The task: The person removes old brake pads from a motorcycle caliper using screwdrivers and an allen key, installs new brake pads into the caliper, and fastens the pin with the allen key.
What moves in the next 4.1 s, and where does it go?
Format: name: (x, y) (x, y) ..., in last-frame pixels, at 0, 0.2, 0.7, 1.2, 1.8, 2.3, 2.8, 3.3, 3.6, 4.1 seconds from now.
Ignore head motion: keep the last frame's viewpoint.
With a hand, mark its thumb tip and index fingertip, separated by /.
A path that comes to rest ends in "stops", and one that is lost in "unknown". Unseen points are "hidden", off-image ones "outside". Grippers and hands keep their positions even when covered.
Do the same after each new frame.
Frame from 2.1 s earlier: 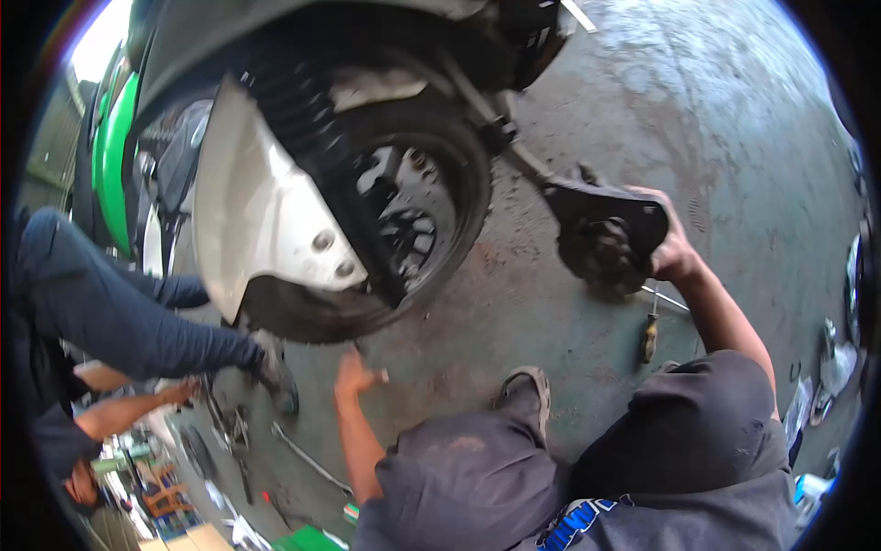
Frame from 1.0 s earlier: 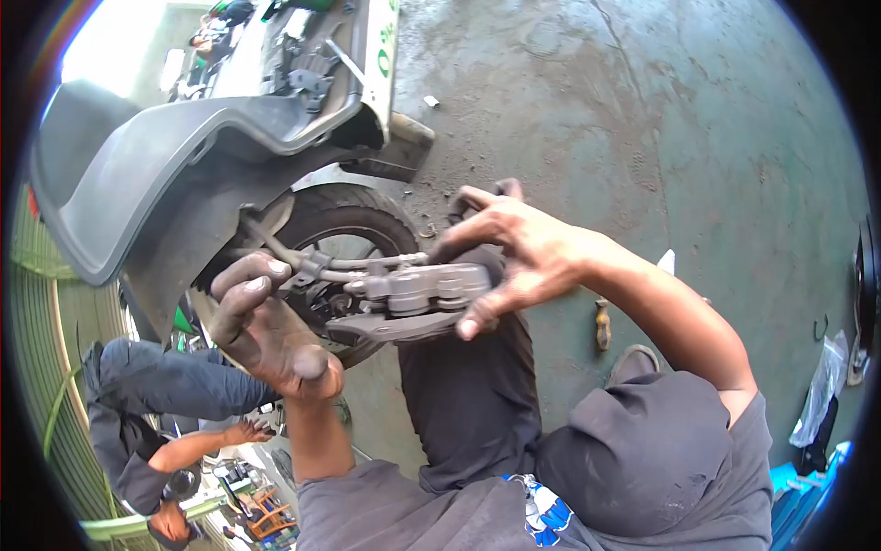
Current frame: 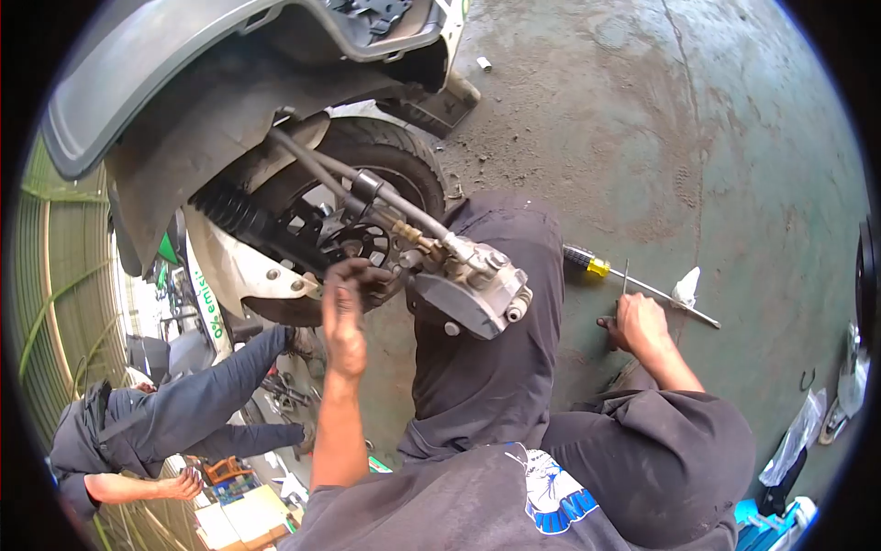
grey metal brake caliper: (471, 285) (471, 285) (471, 285) (444, 275) (466, 248) (557, 134) (485, 224) (484, 225) (478, 232) (457, 260)
short screwdriver with amber handle: (624, 295) (620, 304) (470, 307) (352, 320) (325, 304) (609, 334) (353, 276) (359, 263) (372, 275) (362, 291)
left hand: (335, 282)/(353, 261) (397, 343)/(374, 298) (496, 402)/(461, 312) (361, 335)/(350, 316) (327, 342)/(317, 303) (562, 371)/(562, 330) (360, 300)/(342, 275) (356, 282)/(331, 258) (359, 294)/(344, 265) (354, 312)/(339, 283)
right hand: (606, 322)/(626, 312) (608, 320)/(624, 316) (500, 381)/(506, 320) (474, 317)/(454, 225) (522, 250)/(489, 200) (608, 109)/(556, 62) (528, 222)/(497, 177) (533, 224)/(498, 181) (523, 220)/(493, 192) (491, 275)/(477, 209)

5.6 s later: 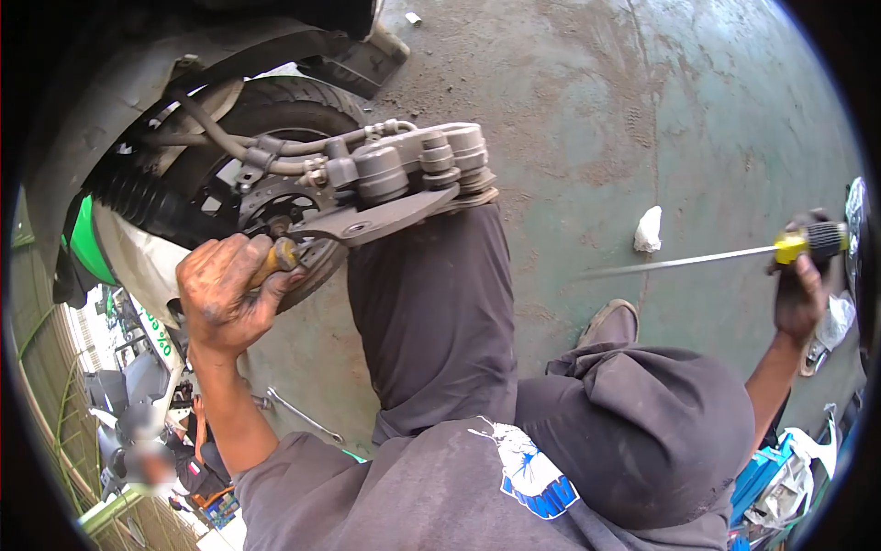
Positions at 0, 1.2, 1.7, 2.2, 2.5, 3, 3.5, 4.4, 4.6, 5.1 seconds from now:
short screwdriver with amber handle: (282, 255) (279, 255) (280, 255) (269, 257) (267, 255) (277, 257) (269, 234) (271, 245) (267, 242) (267, 252)
long screwdriver with yellow and black handle: (730, 253) (630, 226) (624, 213) (635, 173) (629, 172) (624, 183) stops
left hand: (288, 277)/(266, 246) (284, 269)/(266, 247) (284, 272)/(263, 249) (276, 272)/(256, 249) (267, 275)/(254, 253) (288, 274)/(273, 256) (273, 258)/(254, 228) (283, 270)/(261, 243) (278, 264)/(260, 236) (289, 264)/(271, 256)
right hand: (799, 258)/(805, 213) (696, 260)/(701, 240) (701, 245)/(701, 232) (711, 187)/(716, 167) (697, 187)/(709, 175) (679, 216)/(700, 217) (676, 205)/(697, 203) (696, 203)/(703, 184) (685, 210)/(691, 191) (678, 234)/(693, 237)

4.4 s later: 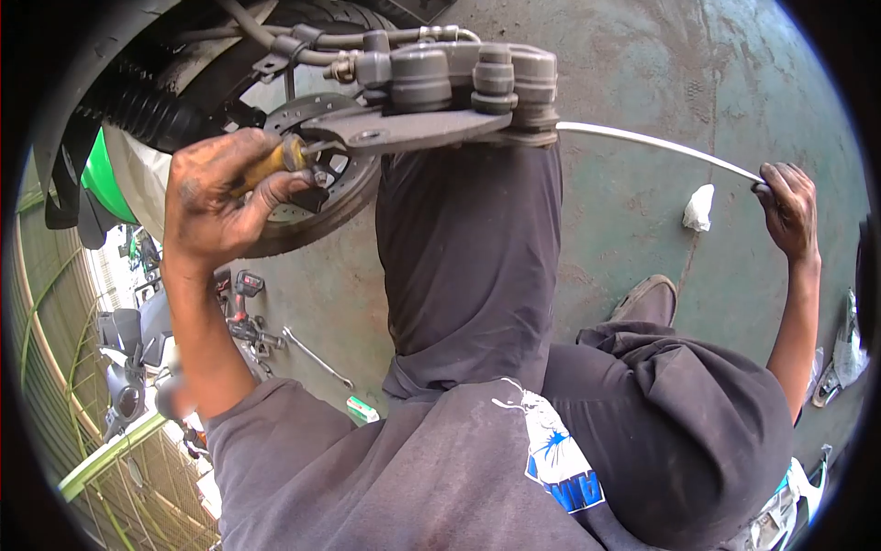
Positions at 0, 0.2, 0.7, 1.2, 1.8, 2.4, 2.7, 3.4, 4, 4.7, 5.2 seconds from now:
grey metal brake caliper: (457, 94) (455, 83) (451, 80) (447, 75) (427, 103) (444, 111) (450, 104) (453, 74) (468, 60) (479, 47) (477, 51)
short screwdriver with amber handle: (290, 154) (287, 151) (285, 162) (279, 146) (271, 174) (283, 150) (282, 155) (245, 135) (256, 103) (269, 67) (266, 61)
long screwdriver with yellow and black handle: (688, 150) (684, 145) (684, 149) (684, 173) (665, 181) (679, 172) (689, 182) (687, 164) (680, 164) stops
left hand: (302, 182)/(279, 152) (296, 176)/(279, 145) (309, 176)/(290, 168) (287, 170)/(260, 139) (283, 198)/(252, 173) (274, 163)/(259, 138) (285, 166)/(261, 137) (253, 161)/(231, 130) (265, 132)/(245, 95) (272, 85)/(248, 55) (281, 63)/(251, 51)
right hand: (755, 186)/(765, 168) (744, 191)/(751, 172) (735, 214)/(749, 221) (739, 222)/(763, 232) (727, 219)/(750, 225) (741, 215)/(748, 195) (748, 234)/(760, 215) (728, 232)/(738, 230) (713, 232)/(729, 249) stops

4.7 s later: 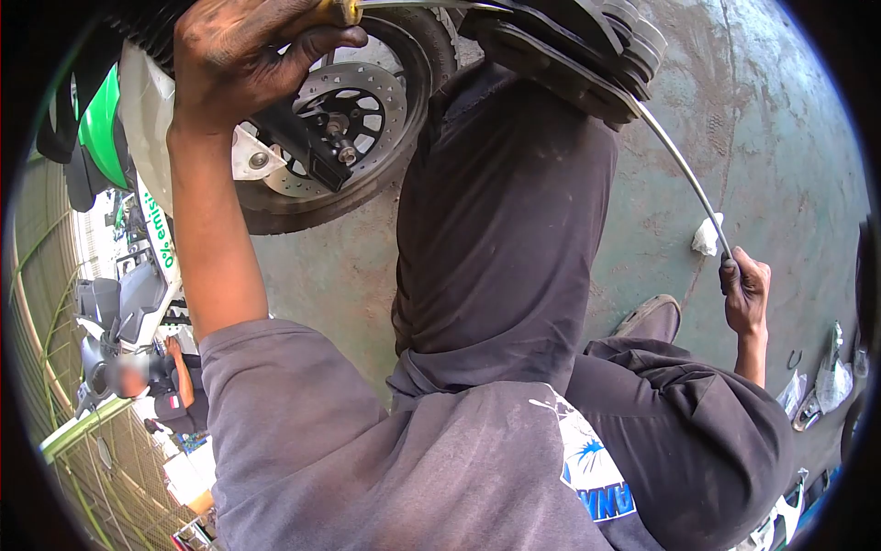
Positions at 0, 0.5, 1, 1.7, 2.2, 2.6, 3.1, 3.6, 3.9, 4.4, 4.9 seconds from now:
grey metal brake caliper: (567, 48) (567, 51) (571, 49) (553, 39) (547, 33) (548, 32) (548, 31) (554, 28) (568, 28) (588, 14) (504, 12)
short screwdriver with amber handle: (344, 10) outside (379, 2) (368, 30) (370, 42) (370, 42) (364, 33) (381, 39) (391, 40) (471, 20) (456, 98)
long screwdriver with yellow and black handle: (699, 193) (701, 195) (705, 194) (717, 194) (723, 207) (724, 211) (723, 219) (719, 211) (720, 213) (715, 165) (623, 91)
left hand: (339, 32)/outside (370, 5)/outside (365, 29)/outside (389, 56)/(353, 29) (383, 74)/(354, 45) (379, 75)/(353, 40) (372, 71)/(345, 37) (403, 70)/(365, 58) (406, 64)/(371, 58) (478, 47)/(426, 46) (469, 116)/(451, 116)
right hand: (723, 258)/(732, 275) (726, 258)/(735, 276) (727, 264)/(739, 279) (742, 286)/(753, 310) (745, 292)/(754, 319) (741, 291)/(752, 322) (746, 297)/(764, 319) (739, 290)/(754, 315) (736, 286)/(748, 313) (732, 247)/(741, 262) (655, 151)/(673, 178)

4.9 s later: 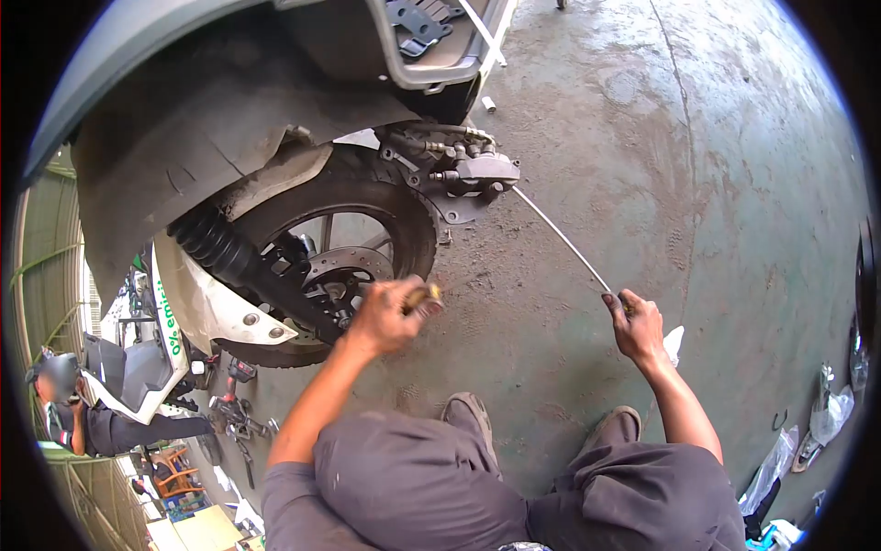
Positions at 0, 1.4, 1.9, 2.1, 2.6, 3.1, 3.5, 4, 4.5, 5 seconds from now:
grey metal brake caliper: (475, 175) (451, 171) (450, 231) (453, 248) (399, 336) (427, 320) (428, 330) (410, 334) (418, 339) (424, 335)
short screwdriver with amber handle: (427, 293) (557, 346) stops
long screwdriver with yellow and black handle: (575, 251) (535, 373) stops
silver allen key: (485, 33) (485, 33) (477, 27) (476, 19) (513, 316) (483, 347) (487, 343) (492, 280) (558, 366) (548, 323)
left hand: (440, 300)/(427, 296) (444, 212)/(443, 206) (398, 232)/(427, 202) (397, 235)/(423, 209) (361, 359)/(408, 287) (402, 326)/(423, 273) (429, 343)/(427, 281) (378, 333)/(410, 280) (397, 353)/(406, 310) (404, 344)/(429, 314)
right hand: (608, 296)/(626, 313) (515, 96)/(551, 78) (489, 39)/(507, 52) (508, 49)/(515, 56) (519, 328)/(524, 320) (487, 348)/(500, 351) (492, 339)/(502, 350) (508, 370)/(471, 360) (470, 393)/(481, 377) (478, 387)/(468, 370)

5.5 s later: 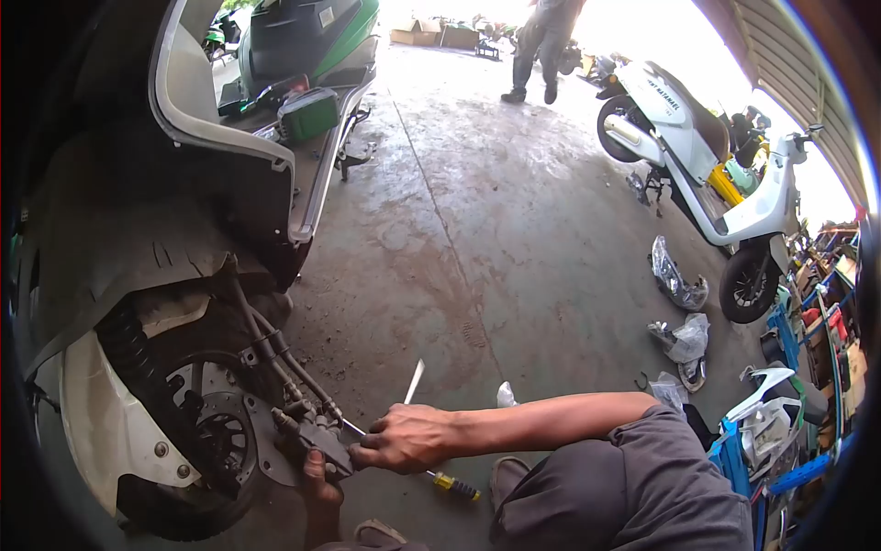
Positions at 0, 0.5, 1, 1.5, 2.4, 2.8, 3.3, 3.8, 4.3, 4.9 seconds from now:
grey metal brake caliper: (317, 444) (323, 443) (314, 438) (342, 401) (328, 388) (325, 384) (334, 445) (327, 437) (430, 295) (409, 282)
silver allen key: (412, 390) (411, 377) (484, 380) stops
narrow curved worn brake pad: hidden hidden hidden hidden (382, 421) (383, 385) (383, 385) (383, 385) hidden hidden
wide dark worn brake pad: hidden hidden hidden hidden (406, 426) (423, 429) (423, 429) (423, 429) (423, 429) hidden
new grooved brake pad: hidden hidden hidden hidden hidden hidden (296, 141) (297, 140) (526, 238) (517, 267)
left hand: (304, 451)/(307, 427) (297, 444)/(290, 423) (317, 456)/(313, 432) (350, 425)/(334, 382) (354, 425)/(341, 396) (339, 428)/(307, 368) (333, 452)/(302, 392) (321, 447)/(311, 401) (389, 315)/(422, 290) (437, 312)/(421, 274)
right hand: (380, 463)/(367, 451) (388, 458)/(372, 442) (440, 406)/(444, 403) (387, 453)/(370, 420) (393, 442)/(403, 434) (416, 395)/(422, 396) (334, 224)/(340, 213) (292, 184)/(288, 179) (555, 253)/(562, 237) (535, 292)/(554, 290)

